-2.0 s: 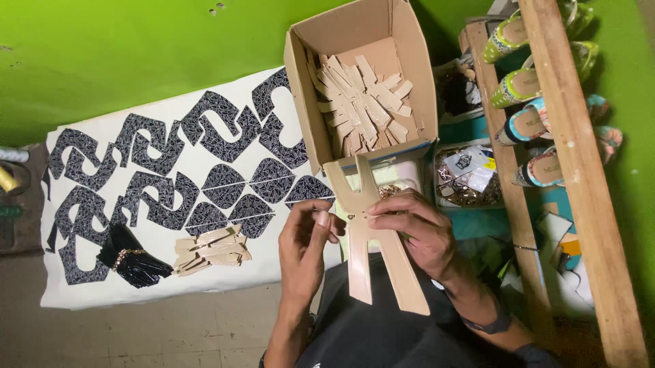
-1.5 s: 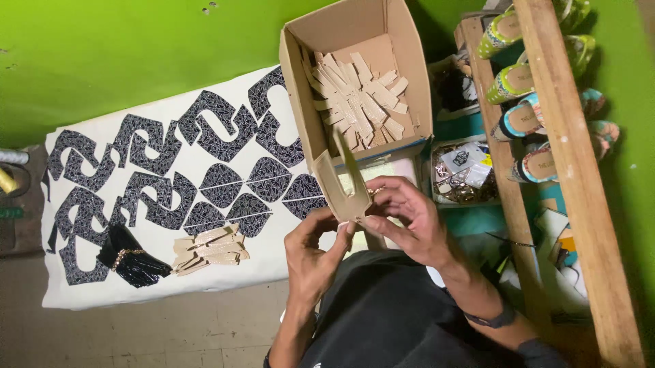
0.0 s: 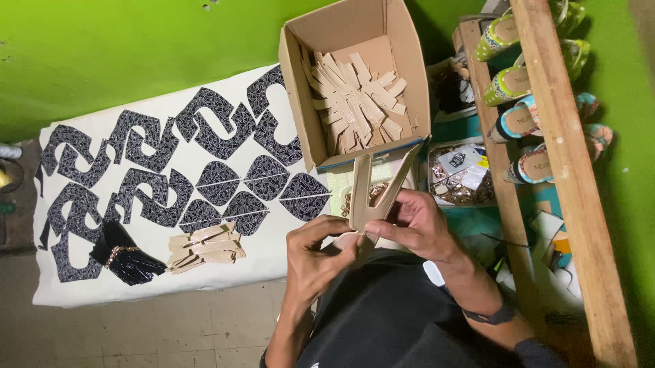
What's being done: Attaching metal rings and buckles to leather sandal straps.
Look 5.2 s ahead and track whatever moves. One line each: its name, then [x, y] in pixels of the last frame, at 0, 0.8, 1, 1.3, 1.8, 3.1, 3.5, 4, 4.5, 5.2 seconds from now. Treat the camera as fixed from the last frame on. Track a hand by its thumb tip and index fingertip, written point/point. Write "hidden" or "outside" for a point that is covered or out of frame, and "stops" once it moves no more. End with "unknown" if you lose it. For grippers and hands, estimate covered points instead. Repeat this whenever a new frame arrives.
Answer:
beige H-shaped leather sandal strap with square buckle: [363, 231] [366, 236] [368, 239] [365, 239] [363, 238] [362, 236] [363, 236] [363, 236] [365, 215] [320, 229]
left hand: [356, 242]/[353, 228] [362, 249]/[358, 236] [365, 250]/[362, 236] [363, 252]/[359, 239] [360, 249]/[357, 234] [360, 245]/[352, 233] [360, 245]/[354, 233] [360, 247]/[353, 233] [314, 223]/[307, 206] [299, 234]/[295, 225]
right hand: [373, 230]/[366, 206] [379, 234]/[371, 214] [381, 236]/[372, 215] [377, 239]/[372, 219] [373, 234]/[366, 214] [373, 235]/[365, 212] [373, 234]/[366, 212] [374, 234]/[365, 209] [379, 238]/[379, 219] [309, 244]/[300, 207]

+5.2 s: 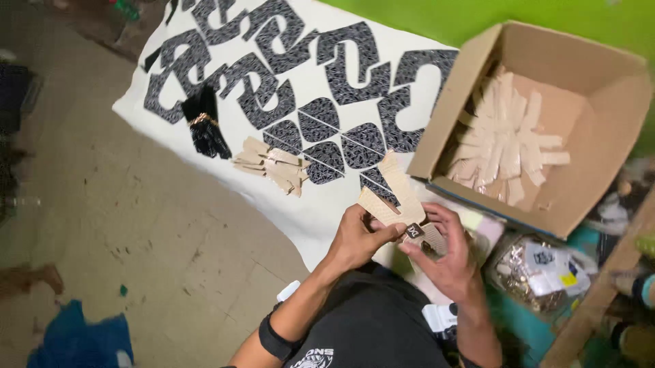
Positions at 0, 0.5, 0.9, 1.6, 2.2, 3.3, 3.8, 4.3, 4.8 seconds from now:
beige H-shaped leather sandal strap with square buckle: [412, 230] [316, 202] [262, 180] [263, 163] [274, 167] stops
beige H-shaped leather sandal strap: hidden hidden hidden hidden hidden hidden hidden [528, 174] [536, 163]
left hand: [400, 225]/[398, 213] [280, 202]/[277, 192] [232, 180]/[229, 163] [247, 169]/[249, 160] [358, 224]/[363, 220] [499, 193]/[498, 188] [461, 213]/[463, 208] [488, 221]/[483, 221] [475, 226]/[474, 222]
right hand: [406, 242]/[422, 204] [302, 223]/[305, 183] [249, 193]/[252, 166] [269, 191]/[285, 171] [392, 251]/[406, 239] [501, 173]/[506, 170] [514, 160]/[513, 157] [546, 203]/[539, 201] [531, 182]/[526, 184]

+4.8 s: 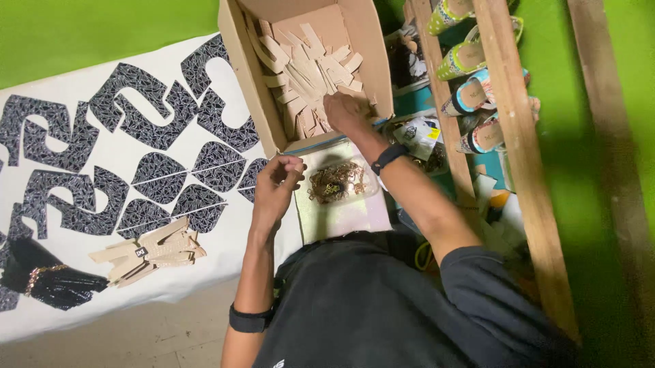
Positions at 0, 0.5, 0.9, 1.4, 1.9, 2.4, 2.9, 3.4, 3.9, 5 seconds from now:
beige H-shaped leather sandal strap: [322, 90] [284, 153] [276, 180] [279, 185] [282, 183] [290, 179] [285, 186] [286, 184] [300, 182] [325, 208]
small gold metal buckle ring: hidden hidden hidden hidden hidden hidden hidden hidden [342, 182] [342, 213]
left hand: [300, 168]/[301, 165] [288, 174]/[292, 166] [268, 186]/[269, 183] [277, 196]/[269, 176] [284, 189]/[275, 172] [288, 190]/[279, 171] [283, 193]/[274, 175] [288, 192]/[277, 174] [302, 187]/[288, 167] [323, 219]/[311, 185]
right hand: [331, 105]/[331, 108] [315, 195]/[311, 183] [348, 208]/[345, 199] [336, 184]/[328, 180] [346, 175]/[345, 173] [338, 181]/[332, 170] [339, 181]/[336, 179] [332, 182]/[327, 177] [344, 184]/[341, 178] [338, 226]/[340, 196]

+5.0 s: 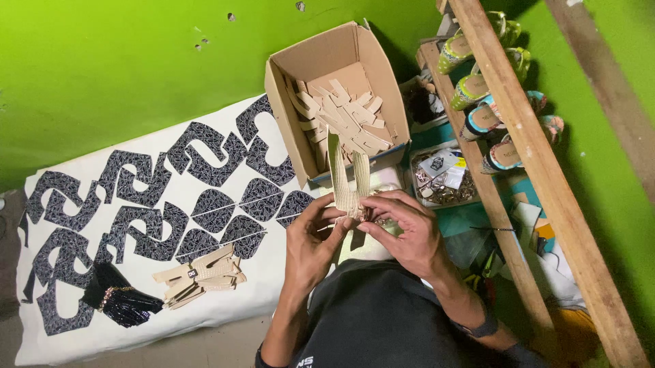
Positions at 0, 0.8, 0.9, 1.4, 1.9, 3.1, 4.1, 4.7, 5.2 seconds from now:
beige H-shaped leather sandal strap: [351, 212] [349, 211] [349, 211] [349, 210] [325, 208] [323, 199] [326, 200] [331, 200] [332, 199]
small gold metal buckle ring: [365, 214] [352, 215] [352, 215] [351, 213] hidden hidden hidden hidden hidden
left hand: [349, 222]/[339, 195] [344, 224]/[339, 197] [345, 222]/[340, 198] [346, 220]/[340, 196] [320, 214]/[314, 194] [321, 204]/[314, 191] [324, 205]/[317, 192] [329, 205]/[323, 192] [330, 204]/[324, 191]
right hand: [362, 227]/[363, 198] [355, 227]/[352, 198] [357, 226]/[352, 198] [356, 222]/[353, 197] [378, 213]/[365, 202] [369, 203]/[372, 204] [363, 205]/[368, 202] [379, 212]/[373, 207] [380, 221]/[375, 215]

